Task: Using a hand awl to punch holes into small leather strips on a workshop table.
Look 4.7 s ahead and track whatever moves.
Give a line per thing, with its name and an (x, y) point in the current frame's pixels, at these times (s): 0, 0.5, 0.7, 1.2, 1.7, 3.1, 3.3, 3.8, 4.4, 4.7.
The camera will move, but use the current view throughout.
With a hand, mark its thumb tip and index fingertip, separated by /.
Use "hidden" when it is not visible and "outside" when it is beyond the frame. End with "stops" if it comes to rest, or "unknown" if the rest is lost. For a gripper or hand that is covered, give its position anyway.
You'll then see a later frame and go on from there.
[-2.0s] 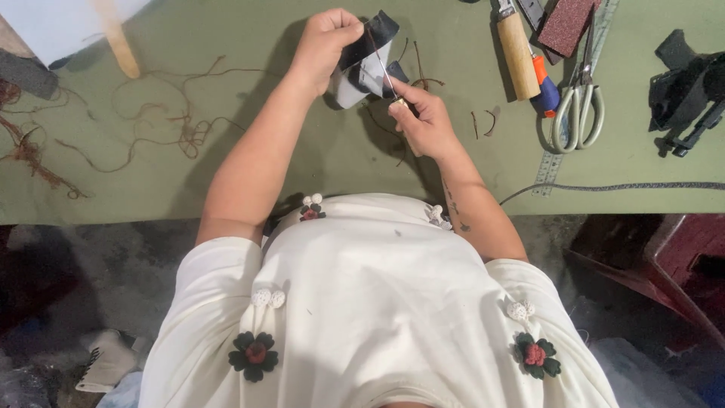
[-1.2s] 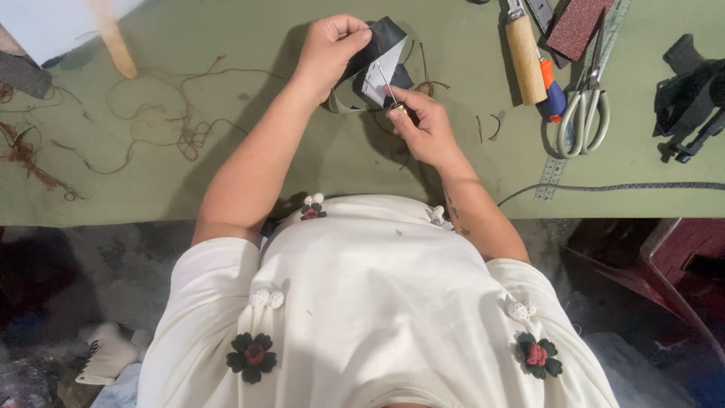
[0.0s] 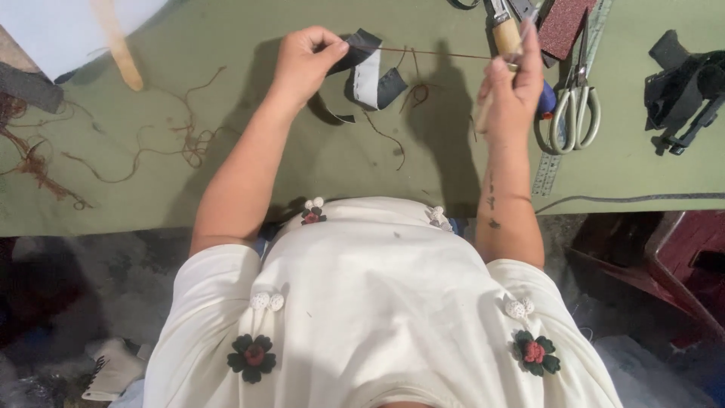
wooden-handled awl: (494, 88) (599, 96) (489, 97) (398, 106) (401, 109) (402, 109) (387, 108) stops
black leather strip with pale backing: (357, 52) (330, 47) (319, 46) (364, 50) (367, 69) (375, 68) stops
long brown thread: (436, 53) (391, 42) (417, 77) (458, 65) stops
right hand: (494, 61)/(532, 22) (620, 65)/(672, 57) (483, 77)/(534, 36) (373, 110)/(398, 57) (382, 113)/(403, 62) (398, 109)/(393, 77) (382, 113)/(376, 84) stops

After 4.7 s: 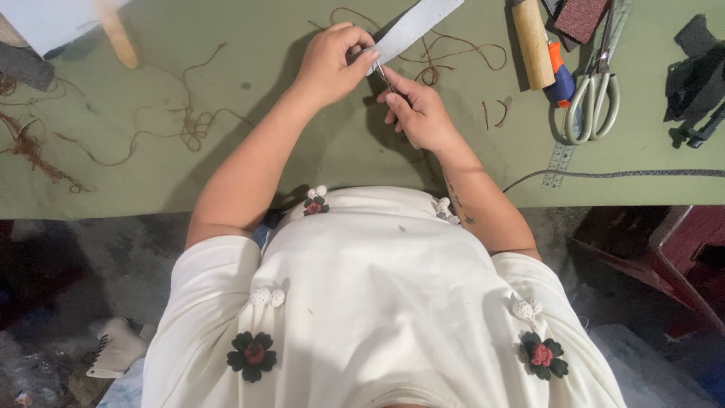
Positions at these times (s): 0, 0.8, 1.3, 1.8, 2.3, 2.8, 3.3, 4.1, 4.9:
wooden-handled awl: (393, 92) (402, 87) (408, 84) (397, 93) (398, 92) (396, 93) (393, 98) (405, 95) (400, 99)
black leather strip with pale backing: (385, 48) (414, 43) (374, 57) (351, 76) (385, 62) (370, 76) (364, 81) (388, 67) (387, 66)
left hand: (371, 54)/(369, 55) (394, 65)/(388, 67) (294, 68)/(298, 63) (284, 105)/(259, 67) (376, 68)/(381, 67) (387, 49)/(386, 50) (394, 45)/(388, 51) (390, 74)/(392, 59) (385, 67)/(384, 62)
right hand: (390, 96)/(383, 68) (397, 90)/(382, 75) (404, 87)/(403, 61) (391, 93)/(386, 71) (395, 94)/(393, 75) (396, 93)/(389, 72) (395, 102)/(386, 87) (403, 89)/(398, 77) (397, 98)/(394, 73)

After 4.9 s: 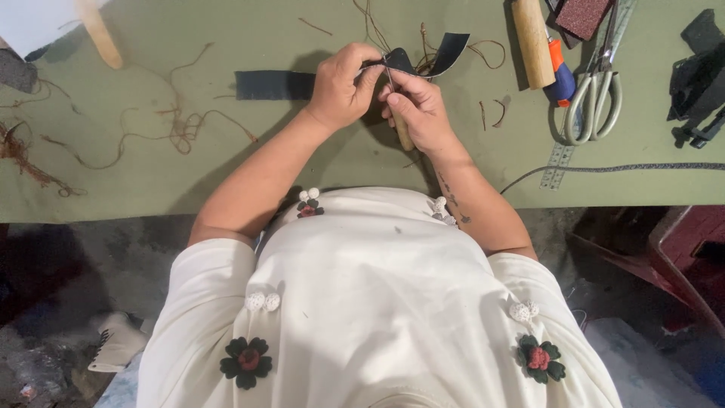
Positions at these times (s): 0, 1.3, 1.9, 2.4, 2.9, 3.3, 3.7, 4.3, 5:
wooden-handled awl: (394, 97) (393, 106) (395, 109) (398, 102) (400, 108) (404, 100) (418, 89) stops
black leather strip with pale backing: (379, 63) (365, 66) (363, 71) (364, 71) (364, 71) (366, 72) (381, 64) (389, 66) (381, 86)
long brown thread: (472, 45) (472, 45) (463, 51) (463, 51) (462, 51) (464, 51) (464, 51) (468, 50) (369, 68)
left hand: (377, 65)/(376, 60) (370, 49)/(365, 64) (370, 54)/(365, 66) (371, 54)/(367, 65) (370, 56)/(369, 64) (370, 61)/(369, 65) (369, 72)/(376, 80) (387, 71)/(390, 73) (343, 58)/(344, 61)
right hand: (391, 96)/(388, 71) (387, 97)/(378, 68) (388, 103)/(379, 70) (392, 103)/(383, 69) (394, 109)/(387, 74) (393, 99)/(392, 70) (399, 61)/(403, 76) (400, 59)/(406, 70) (405, 58)/(413, 68)

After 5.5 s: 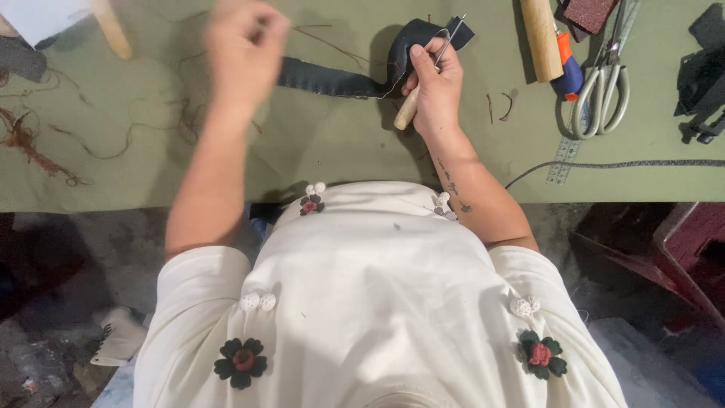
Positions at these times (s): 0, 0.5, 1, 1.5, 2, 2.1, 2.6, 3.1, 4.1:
wooden-handled awl: (428, 75) (430, 76) (423, 78) (422, 76) (423, 77) (426, 73) (423, 76) (392, 124) (399, 101)
black leather strip with pale backing: (383, 84) (397, 56) (394, 64) (375, 77) (373, 79) (372, 77) (390, 62) (376, 46) (365, 66)
long brown thread: (323, 42) (294, 25) (294, 25) (267, 17) (275, 18) (277, 18) (283, 13) stops
left hand: (274, 15)/(267, 37) (400, 70)/(387, 83) (387, 68)/(387, 77) (362, 29)/(359, 42) outside outside (385, 86)/(384, 60) (372, 54)/(370, 27) (374, 41)/(378, 46)
right hand: (415, 48)/(423, 58) (412, 56)/(419, 61) (399, 63)/(405, 73) (400, 59)/(409, 72) (402, 57)/(410, 69) (408, 55)/(413, 65) (416, 45)/(415, 58) (378, 123)/(378, 94) (387, 103)/(385, 79)

